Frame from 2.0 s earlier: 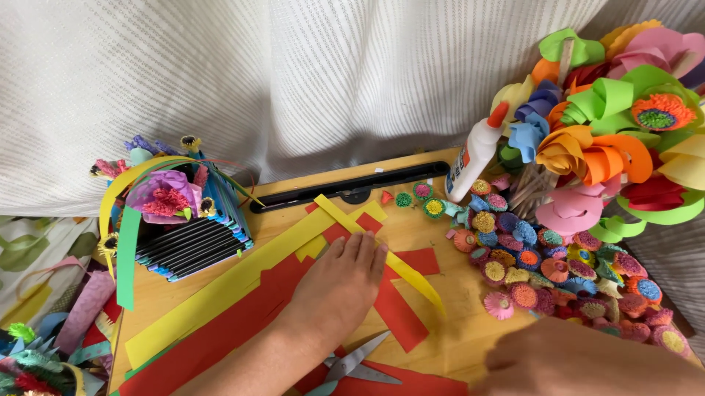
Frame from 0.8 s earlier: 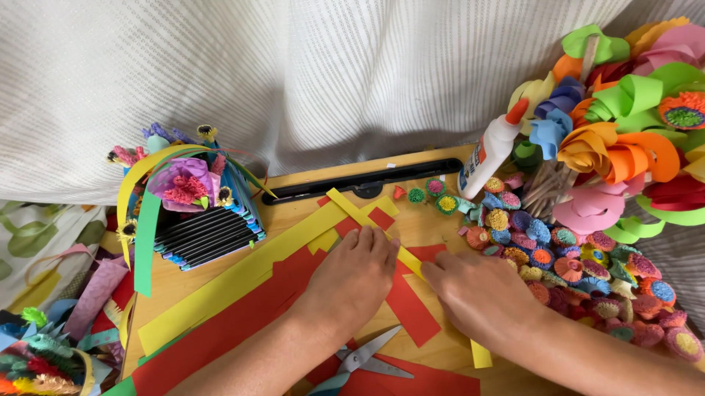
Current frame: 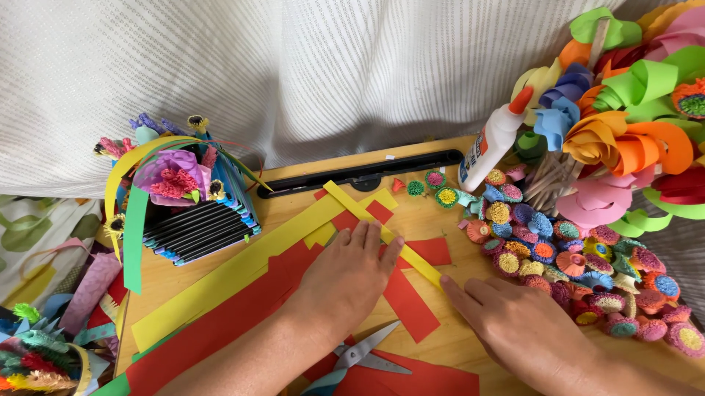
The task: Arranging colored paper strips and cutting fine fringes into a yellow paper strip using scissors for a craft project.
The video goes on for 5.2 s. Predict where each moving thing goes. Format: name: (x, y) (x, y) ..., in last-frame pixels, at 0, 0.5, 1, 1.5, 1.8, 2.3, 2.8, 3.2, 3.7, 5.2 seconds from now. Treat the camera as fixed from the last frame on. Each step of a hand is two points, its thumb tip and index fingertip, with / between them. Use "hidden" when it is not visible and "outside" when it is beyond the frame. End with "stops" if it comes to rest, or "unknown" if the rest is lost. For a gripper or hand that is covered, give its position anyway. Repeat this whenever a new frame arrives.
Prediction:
narrow folded yellow paper strip: (412, 257) (413, 258) (412, 258) (412, 259) (417, 262) (399, 251) (399, 250) stops
left hand: (367, 274)/(400, 239) (367, 270)/(401, 239) (367, 272)/(400, 238) (368, 271)/(400, 238) (395, 280)/(413, 241) (361, 258)/(386, 226) (391, 282)/(412, 260) (390, 286)/(414, 259) (388, 287)/(416, 260) (389, 281)/(415, 258)
right hand: (479, 315)/(447, 280) (476, 311)/(443, 279) (471, 311)/(440, 278) (471, 310)/(440, 280) (457, 311)/(438, 280) (434, 306)/(419, 274) (451, 313)/(434, 281) (447, 297)/(441, 283) (468, 325)/(446, 296) (454, 327)/(450, 305)

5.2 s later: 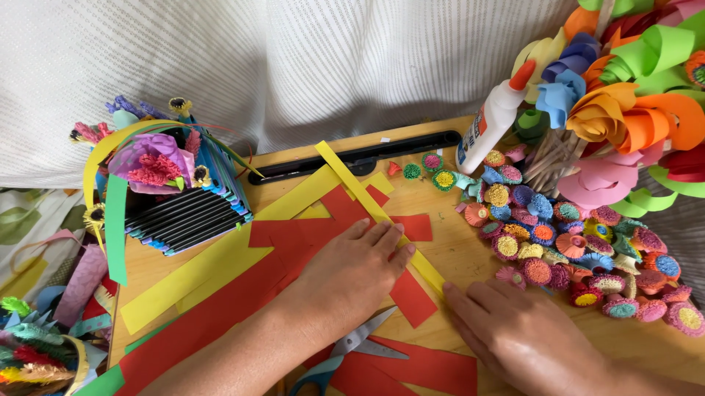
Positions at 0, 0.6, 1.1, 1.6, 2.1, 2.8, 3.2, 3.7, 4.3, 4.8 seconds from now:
left hand: (386, 268)/(412, 244) (385, 275)/(414, 247) (383, 274)/(417, 247) (384, 275)/(416, 248) (387, 290)/(418, 250) (385, 291)/(430, 259) stops
right hand: (452, 313)/(448, 292) (465, 310)/(451, 284) (465, 313)/(448, 289) (464, 314)/(448, 289) (461, 326)/(451, 297) (468, 384)/(448, 285) (467, 360)/(455, 281) (475, 321)/(467, 300) (477, 321)/(467, 300) (478, 328)/(468, 303)

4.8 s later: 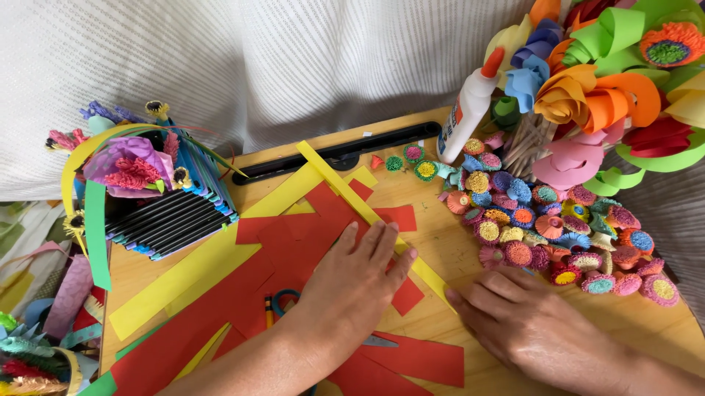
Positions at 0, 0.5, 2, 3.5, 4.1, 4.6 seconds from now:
narrow folded yellow paper strip: (381, 224) (379, 225) (387, 251) (532, 294) (495, 220) (524, 259)
left hand: (377, 286)/(414, 248) (386, 293)/(436, 268) (325, 175)/(332, 186) (328, 241)/(326, 222) (305, 230)/(302, 225) (337, 247)/(332, 239)
right hand: (463, 315)/(452, 291) (477, 332)/(454, 301) (444, 304)/(421, 293) (386, 261)/(334, 215) outside/(591, 136) (369, 278)/(352, 216)

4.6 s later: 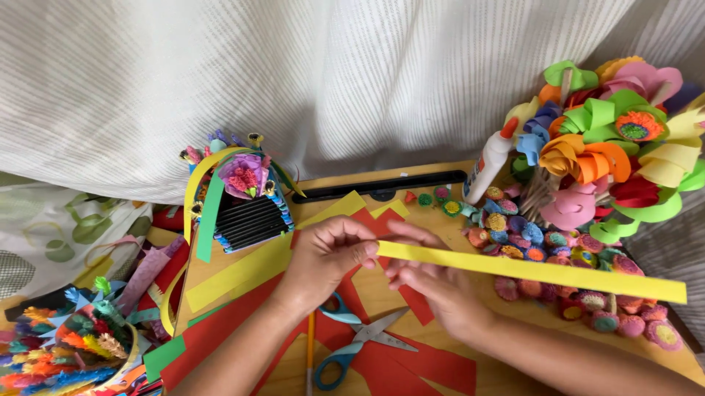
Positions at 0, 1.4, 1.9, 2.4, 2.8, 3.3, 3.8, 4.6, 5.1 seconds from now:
narrow folded yellow paper strip: (524, 270) (534, 271) (529, 261) (528, 259) (524, 256) stops
blue-handled scissors: (365, 333) (377, 262) (377, 270) (385, 275) (384, 277) stops
left hand: (377, 249)/(373, 243) (374, 307)/(374, 255) (401, 300)/(387, 269) (397, 308)/(386, 281) (395, 307)/(383, 280) (394, 307)/(384, 284) (394, 306)/(384, 289) (394, 304)/(383, 290) (394, 312)/(380, 294)
right hand: (401, 271)/(391, 227) (410, 231)/(410, 210) (409, 239)/(408, 225) (410, 250)/(410, 235) stops

